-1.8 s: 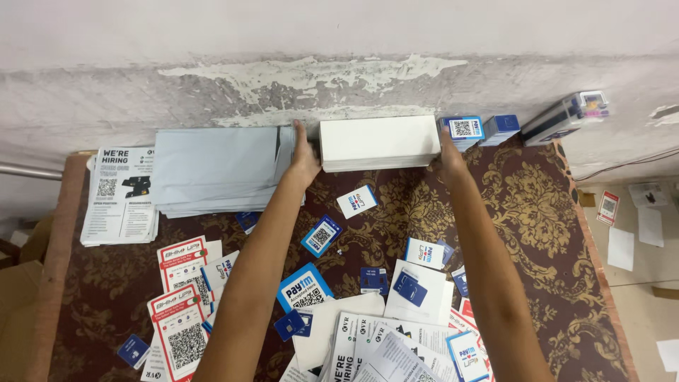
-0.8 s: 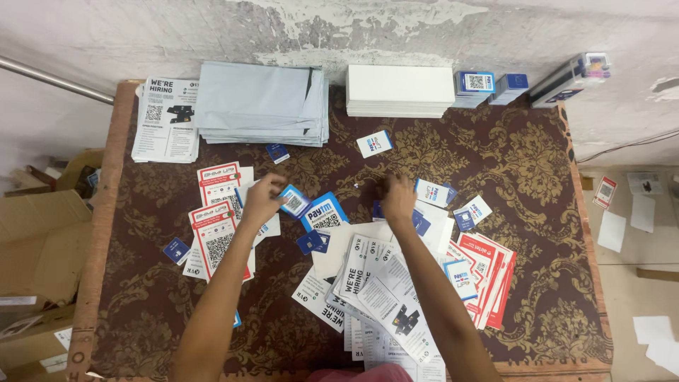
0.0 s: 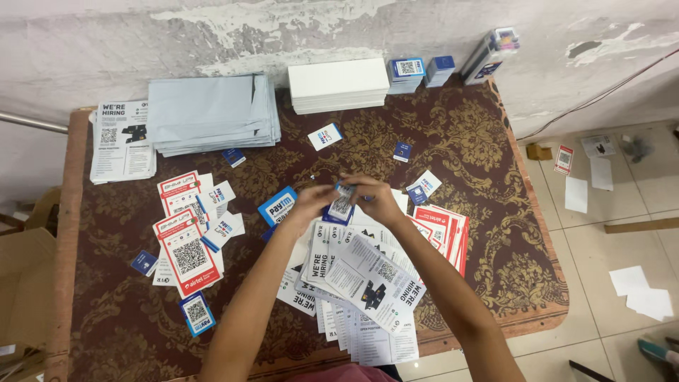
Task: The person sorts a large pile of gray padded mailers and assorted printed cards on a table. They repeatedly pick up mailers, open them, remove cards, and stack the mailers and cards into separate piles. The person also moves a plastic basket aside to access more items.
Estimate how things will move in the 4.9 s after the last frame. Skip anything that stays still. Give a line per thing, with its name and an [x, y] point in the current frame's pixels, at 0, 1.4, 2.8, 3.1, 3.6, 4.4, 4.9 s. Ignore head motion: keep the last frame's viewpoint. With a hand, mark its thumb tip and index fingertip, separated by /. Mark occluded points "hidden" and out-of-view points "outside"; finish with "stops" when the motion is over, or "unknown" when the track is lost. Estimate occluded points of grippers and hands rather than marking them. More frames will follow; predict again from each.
bunch of blue Paytm QR cards: [341, 206] [305, 203] [261, 224] [275, 224] [263, 219] [291, 248] [296, 244]
blue Paytm QR card: [197, 314] [197, 314] [197, 314] [197, 314] [197, 314] [195, 301] [296, 245]
left hand: [334, 193]/[339, 193] [267, 203]/[261, 189] [266, 233]/[257, 227] [218, 195]/[202, 174] [249, 215]/[246, 219] [203, 300]/[166, 302] [283, 248]/[276, 251]
right hand: [354, 195]/[351, 195] [304, 201]/[299, 197] [270, 214]/[265, 219] [274, 220]/[275, 213] [273, 208]/[270, 205] [290, 243]/[290, 238] [298, 240]/[296, 233]

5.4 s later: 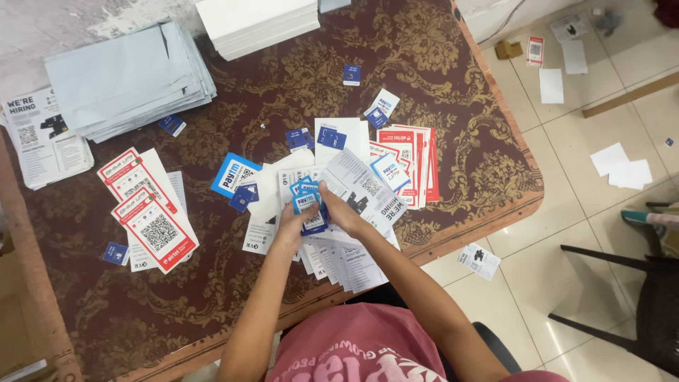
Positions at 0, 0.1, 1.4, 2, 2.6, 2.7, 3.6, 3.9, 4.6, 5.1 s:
bunch of blue Paytm QR cards: [309, 206] [316, 211] [312, 211] [318, 222] [339, 197] [334, 198] [306, 192] [337, 172] [297, 225] [301, 189]
blue-bordered Paytm UPI card: [390, 172] [390, 172] [388, 166] [387, 167] [342, 195] hidden hidden hidden hidden hidden
white Paytm UPI card: [383, 104] [383, 104] [383, 104] [383, 104] [383, 104] [383, 104] [373, 110] [353, 167] hidden hidden
small dark blue SIM card: [377, 118] [377, 118] [377, 118] [377, 118] [377, 118] [377, 118] [377, 118] [377, 118] [370, 109] [351, 138]
left hand: [317, 203]/[314, 194] [321, 208]/[316, 199] [317, 205]/[310, 197] [325, 217]/[316, 210] [327, 196]/[332, 183] [344, 197]/[334, 186] [315, 189]/[304, 180] [330, 166]/[337, 160] [309, 220]/[301, 204] [318, 193]/[303, 171]
right hand: [324, 188]/[316, 195] [361, 181]/[367, 187] [397, 174]/[395, 161] [390, 176]/[394, 161] [356, 201]/[362, 196] [350, 206]/[354, 202] [393, 96]/[395, 102] [372, 142]/[376, 153] [367, 117]/[376, 106] [308, 214]/[301, 180]

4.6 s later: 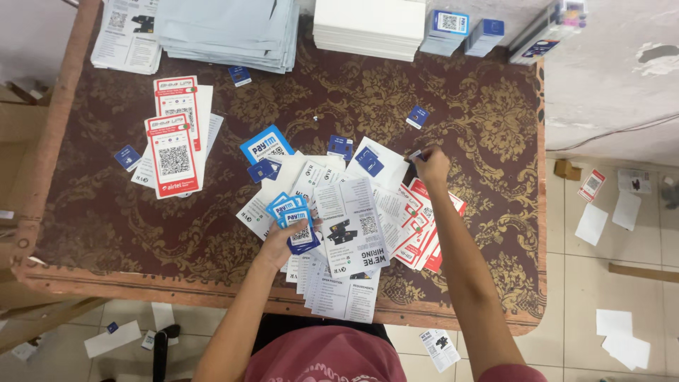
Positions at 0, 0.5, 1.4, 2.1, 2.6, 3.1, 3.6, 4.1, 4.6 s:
bunch of blue Paytm QR cards: [294, 222] [317, 192] [310, 193] [327, 179] [442, 70] [452, 30] [449, 23] [448, 27] [454, 22]
small dark blue SIM card: [415, 156] [385, 172] stops
left hand: [308, 224]/[308, 205] [329, 204]/[326, 177] [282, 180]/[302, 162] [340, 179]/[331, 167] [354, 161]/[336, 137] [353, 160]/[338, 137] [353, 159]/[337, 137] [352, 158]/[337, 136] [353, 151]/[334, 131]
right hand: [408, 161]/[422, 157] [309, 218]/[320, 184] [300, 199]/[297, 182] [333, 193]/[334, 169] [447, 71]/[447, 74] [437, 48]/[463, 47] [430, 33]/[478, 30] [429, 21]/[466, 29] [416, 112]/[435, 87]

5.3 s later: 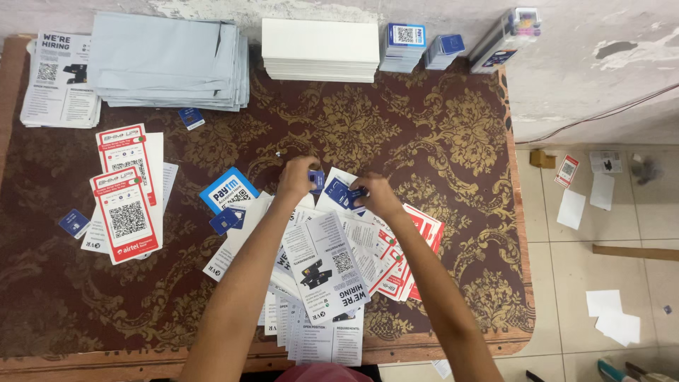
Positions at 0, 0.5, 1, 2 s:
bunch of dark blue SIM cards: [338, 192] [337, 195] [348, 209] [302, 249]
small dark blue SIM card: [316, 180] [322, 193] hidden hidden
left hand: [315, 188]/[317, 167] [310, 194]/[317, 171] [335, 211]/[334, 198] [290, 255]/[296, 235]
right hand: [356, 205]/[351, 187] [349, 215]/[358, 198] [350, 223]/[350, 213] [295, 242]/[282, 233]

